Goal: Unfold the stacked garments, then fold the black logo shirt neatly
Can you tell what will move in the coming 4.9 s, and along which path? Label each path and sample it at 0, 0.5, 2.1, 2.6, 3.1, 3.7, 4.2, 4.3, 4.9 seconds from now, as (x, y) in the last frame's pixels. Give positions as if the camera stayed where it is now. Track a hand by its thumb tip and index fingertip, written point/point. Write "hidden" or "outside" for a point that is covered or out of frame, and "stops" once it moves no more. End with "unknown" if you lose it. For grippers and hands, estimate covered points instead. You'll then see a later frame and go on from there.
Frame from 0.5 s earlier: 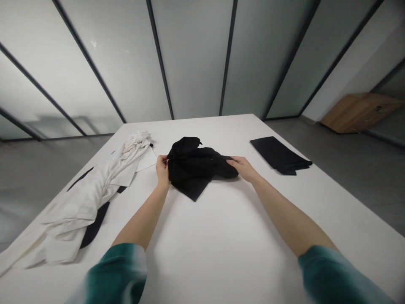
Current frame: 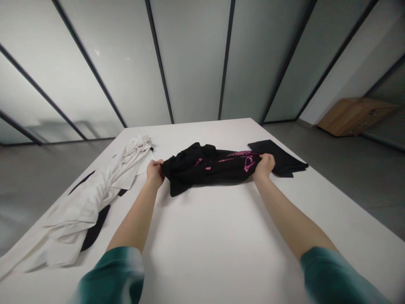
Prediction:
black shirt with pink lettering: (208, 166) (201, 173) (208, 192) (148, 185) (112, 180) (109, 178) stops
black Nike logo T-shirt: (282, 159) (282, 159) (282, 159) (282, 159) (282, 159) (282, 159) (282, 159) (272, 154) (187, 164)
left hand: (160, 157)/(163, 164) (169, 166)/(170, 165) (174, 157)/(174, 155) unknown
right hand: (263, 155)/(263, 154) (224, 179)/(222, 179) (214, 152)/(208, 158) (237, 169)/(235, 173) (236, 171)/(235, 176) (235, 172)/(233, 175) (270, 163)/(279, 156) (269, 165)/(277, 160) (214, 176)/(210, 175)

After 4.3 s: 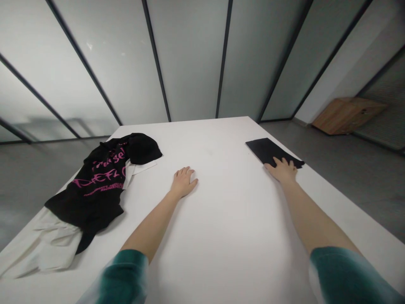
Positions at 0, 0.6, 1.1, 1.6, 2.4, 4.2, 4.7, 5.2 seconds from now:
black Nike logo T-shirt: (270, 152) (185, 163) (198, 169) (200, 166) (199, 173) hidden hidden (116, 189)
left hand: (195, 180)/(193, 172) (198, 181)/(195, 172) (181, 163)/(181, 171) (175, 163)/(175, 170) (176, 163)/(163, 155) unknown
right hand: (266, 163)/(274, 158) (212, 174)/(208, 174) (209, 185)/(207, 180) (213, 175)/(211, 176) (241, 156)/(241, 149) (255, 157)/(250, 160) (251, 157)/(248, 161) (248, 158)/(245, 162)

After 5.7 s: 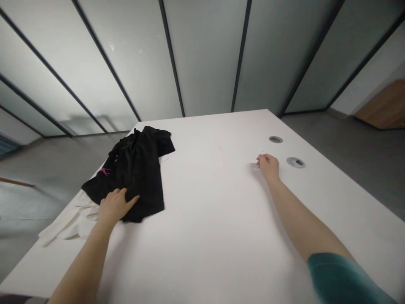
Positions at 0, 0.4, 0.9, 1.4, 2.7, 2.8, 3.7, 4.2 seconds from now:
black Nike logo T-shirt: (139, 173) (102, 159) (114, 184) stops
left hand: (137, 195)/(128, 195) (79, 158)/(76, 159) (182, 169)/(181, 157) (191, 167)/(191, 159) (200, 172)/(192, 161) unknown
right hand: (259, 157)/(257, 161) (259, 156)/(257, 160) (255, 156)/(253, 162) (238, 163)/(236, 158) (226, 172)/(234, 161) (226, 172)/(234, 161) unknown

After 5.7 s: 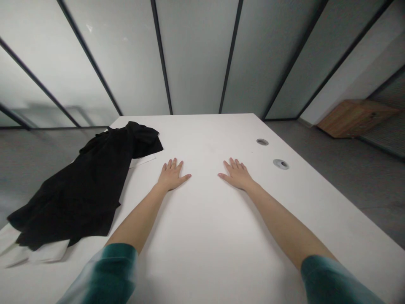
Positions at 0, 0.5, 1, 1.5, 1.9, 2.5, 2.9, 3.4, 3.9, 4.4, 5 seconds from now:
black Nike logo T-shirt: (84, 190) (84, 190) (84, 190) (84, 190) (84, 190) (84, 190) (84, 190) (86, 181) (176, 174) (174, 172) (170, 175)

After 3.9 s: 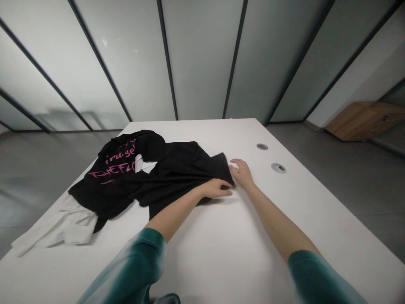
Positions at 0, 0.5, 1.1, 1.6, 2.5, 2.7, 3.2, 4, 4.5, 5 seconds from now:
black Nike logo T-shirt: (180, 176) (179, 173) (176, 176) (178, 191) (236, 179) (208, 165) (205, 172) (209, 160) (207, 159) (208, 177)
left hand: (231, 193)/(233, 188) (211, 176)/(208, 172) (195, 184)/(202, 184) (171, 169)/(173, 167) (186, 140)/(191, 141) (180, 127)/(174, 118) (190, 176)/(186, 166) (186, 178)/(181, 177) (176, 171)/(178, 171) (189, 177)/(184, 169)
right hand: (230, 166)/(228, 160) (229, 177)/(228, 180) (228, 169)/(219, 163) (215, 173)/(212, 171) (318, 119)/(312, 117) (255, 115)/(260, 106) (223, 180)/(224, 169) (240, 179)/(240, 176) (245, 177)/(243, 181) (231, 175)/(229, 169)

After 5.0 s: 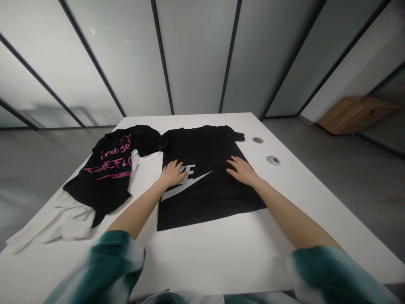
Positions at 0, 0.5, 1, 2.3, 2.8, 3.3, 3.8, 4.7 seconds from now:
black Nike logo T-shirt: (206, 171) (208, 180) (209, 182) (208, 187) stops
left hand: (186, 172)/(181, 163) (186, 177)/(181, 169) (188, 165)/(183, 162) (189, 161)/(184, 157) (189, 161)/(185, 157) (194, 162)/(188, 155) (197, 161)/(189, 153) (166, 154)/(164, 152)
right hand: (227, 169)/(226, 162) (230, 167)/(233, 165) (230, 159)/(230, 159) (243, 133)/(241, 128) (228, 139)/(226, 138) (222, 154)/(225, 147) (218, 163)/(222, 155) (218, 166)/(221, 158)

